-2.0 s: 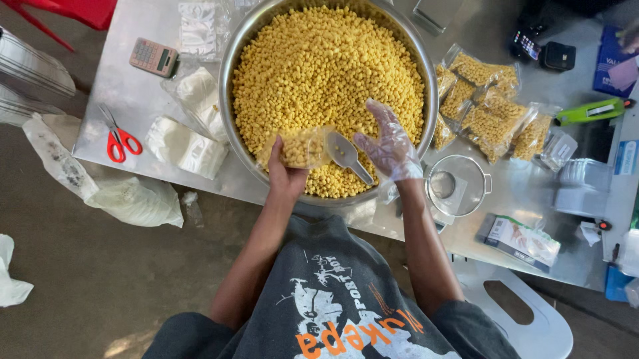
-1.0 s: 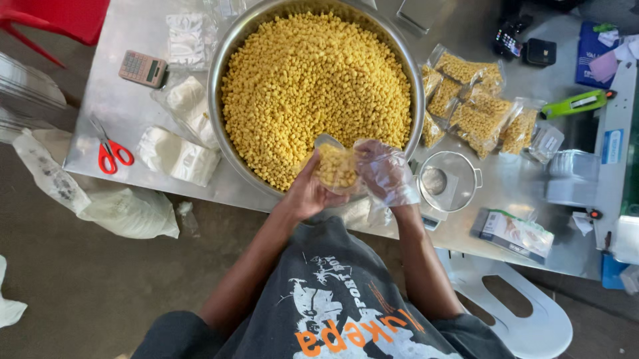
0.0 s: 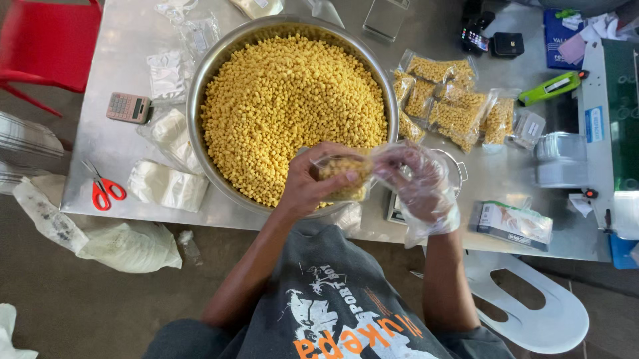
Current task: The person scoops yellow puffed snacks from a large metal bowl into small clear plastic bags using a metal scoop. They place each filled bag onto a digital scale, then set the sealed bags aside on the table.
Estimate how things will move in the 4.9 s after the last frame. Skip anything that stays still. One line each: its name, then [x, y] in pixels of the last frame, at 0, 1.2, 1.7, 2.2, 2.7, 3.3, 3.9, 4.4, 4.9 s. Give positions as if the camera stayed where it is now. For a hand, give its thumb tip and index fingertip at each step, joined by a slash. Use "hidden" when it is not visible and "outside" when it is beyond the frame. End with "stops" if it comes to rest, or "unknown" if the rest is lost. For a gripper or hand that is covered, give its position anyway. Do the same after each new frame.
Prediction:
small clear plastic snack bag: [346, 176] [367, 195] [369, 216] [370, 207] [374, 195] [365, 205] [368, 216] [360, 204] [449, 96]
left hand: [353, 176]/[353, 158] [370, 215]/[372, 202] [383, 226]/[371, 212] [376, 227]/[367, 215] [383, 218]/[382, 206] [376, 213]/[372, 205] [377, 230]/[371, 220] [347, 203]/[339, 198] [209, 177]/[199, 165]
right hand: [374, 174]/[377, 163] [385, 210]/[395, 204] [392, 216]/[403, 210] [396, 227]/[405, 215] [400, 220]/[411, 207] [401, 216]/[411, 209] [394, 228]/[404, 222] [379, 207]/[384, 203] [429, 125]/[434, 123]

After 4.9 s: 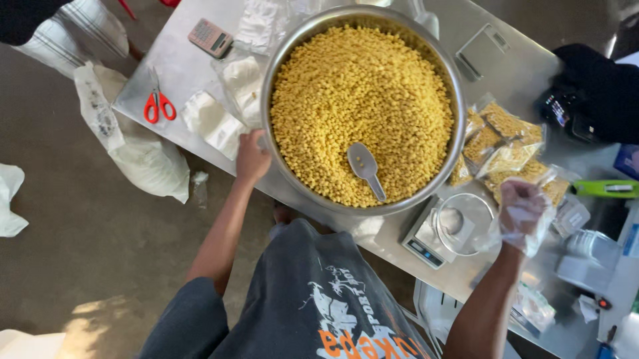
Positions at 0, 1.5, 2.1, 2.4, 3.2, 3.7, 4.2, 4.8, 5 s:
small clear plastic snack bag: [513, 159] [492, 124] stops
small clear plastic snack bag: hidden hidden [217, 121] [198, 104] [326, 117] [398, 195] [394, 209] [410, 188] [405, 184]
left hand: [266, 148]/[260, 132] [251, 152]/[237, 141] [223, 123]/[222, 129] [199, 96]/[194, 112] [320, 142]/[321, 144] [392, 209]/[382, 213] [392, 227]/[378, 227] [405, 190]/[390, 193] [408, 193]/[392, 193]
right hand: [503, 185]/[506, 185] [384, 218]/[387, 220] [370, 204]/[373, 205] [375, 215]/[376, 214] [375, 191]/[373, 185] [408, 207]/[395, 208] [386, 217]/[373, 225] [406, 212]/[410, 199] [396, 220]/[399, 202]

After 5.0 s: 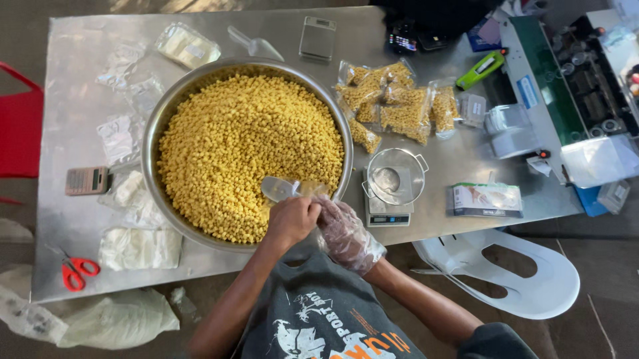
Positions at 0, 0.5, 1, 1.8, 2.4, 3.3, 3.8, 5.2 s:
metal scoop: [279, 188] [279, 188] [285, 186] [293, 183] [282, 187] [251, 175] [256, 168] [316, 169]
small clear plastic snack bag: [312, 196] [280, 149] [245, 171] [179, 221] [183, 212] [235, 180] [242, 180] [245, 171]
left hand: [318, 202]/[308, 209] [307, 177]/[296, 172] [288, 182]/[288, 170] [163, 207]/[172, 206] [170, 199]/[179, 198] [218, 163]/[239, 168] [216, 171]/[243, 165] [233, 159]/[253, 157]
right hand: [325, 230]/[316, 214] [309, 211]/[302, 184] [273, 252]/[275, 193] [314, 185]/[311, 180] [282, 189]/[281, 183] [262, 183]/[281, 182] [267, 173]/[290, 177] [341, 178]/[341, 178]

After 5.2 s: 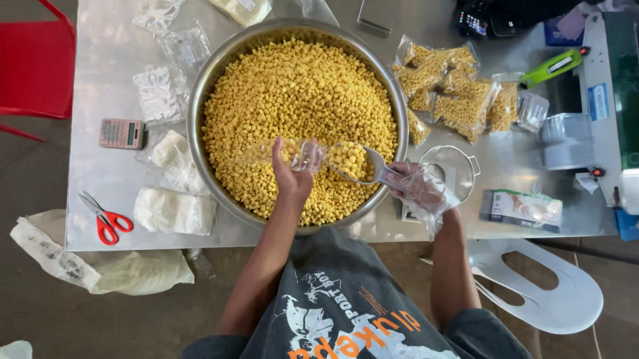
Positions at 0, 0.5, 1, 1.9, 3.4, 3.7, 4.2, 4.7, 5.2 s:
metal scoop: [360, 164] [325, 160] [333, 157] [353, 178] stops
small clear plastic snack bag: [285, 155] [287, 160] [286, 160] [271, 160] [434, 187] [439, 189] stops
left hand: [275, 141]/[293, 141] [284, 149]/[300, 145] [270, 154]/[289, 146] [278, 149]/[295, 145] [276, 189]/[268, 181] [285, 195]/[283, 191] [286, 202]/[286, 201] [270, 214]/[270, 212] [301, 202]/[297, 198]
right hand: [388, 176]/[385, 176] [349, 166]/[349, 158] [352, 169]/[357, 149] [307, 192]/[292, 168] [413, 215]/[419, 206] [410, 219]/[410, 218] [354, 238]/[354, 231] [346, 216]/[347, 210] [434, 209]/[445, 209]

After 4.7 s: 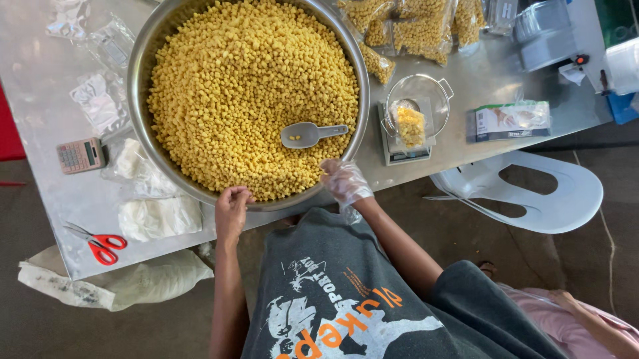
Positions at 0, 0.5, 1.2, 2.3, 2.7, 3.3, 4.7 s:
small clear plastic snack bag: [410, 127] [410, 127] [390, 139] [400, 164] [393, 191] [392, 193] [438, 196]
left hand: [246, 192]/[246, 190] [273, 173]/[270, 170] [406, 165]/[405, 126] [405, 181]/[398, 168] [391, 194]/[394, 179] [403, 171]/[398, 168] [444, 193]/[435, 182]
right hand: [323, 177]/[323, 170] [418, 148]/[429, 146] [435, 122]/[425, 123] [406, 173]/[411, 168] [403, 191]/[401, 185] [415, 188]/[424, 173] [445, 190]/[464, 178]

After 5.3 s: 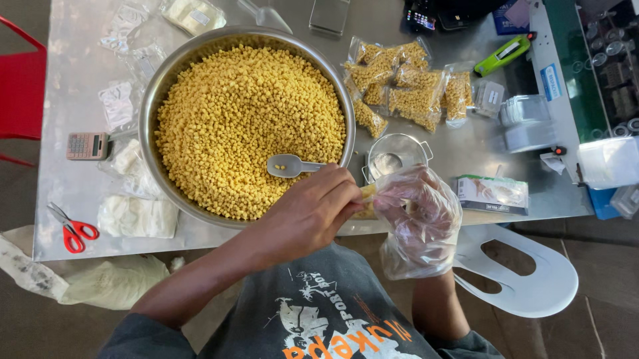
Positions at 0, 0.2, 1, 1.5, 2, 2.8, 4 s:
small clear plastic snack bag: [365, 201] [363, 213] [359, 205] [352, 204] [351, 202] [357, 207] [370, 237]
left hand: [361, 212]/[355, 199] [360, 209]/[353, 200] [347, 211]/[345, 192] [335, 212]/[333, 198] [338, 209]/[332, 198] [355, 215]/[356, 205] [399, 211]/[396, 211]
right hand: [372, 203]/[387, 194] [361, 210]/[371, 194] [372, 206]/[366, 194] [359, 208]/[364, 200] [361, 202]/[364, 192] [359, 213]/[366, 205] [400, 232]/[408, 225]

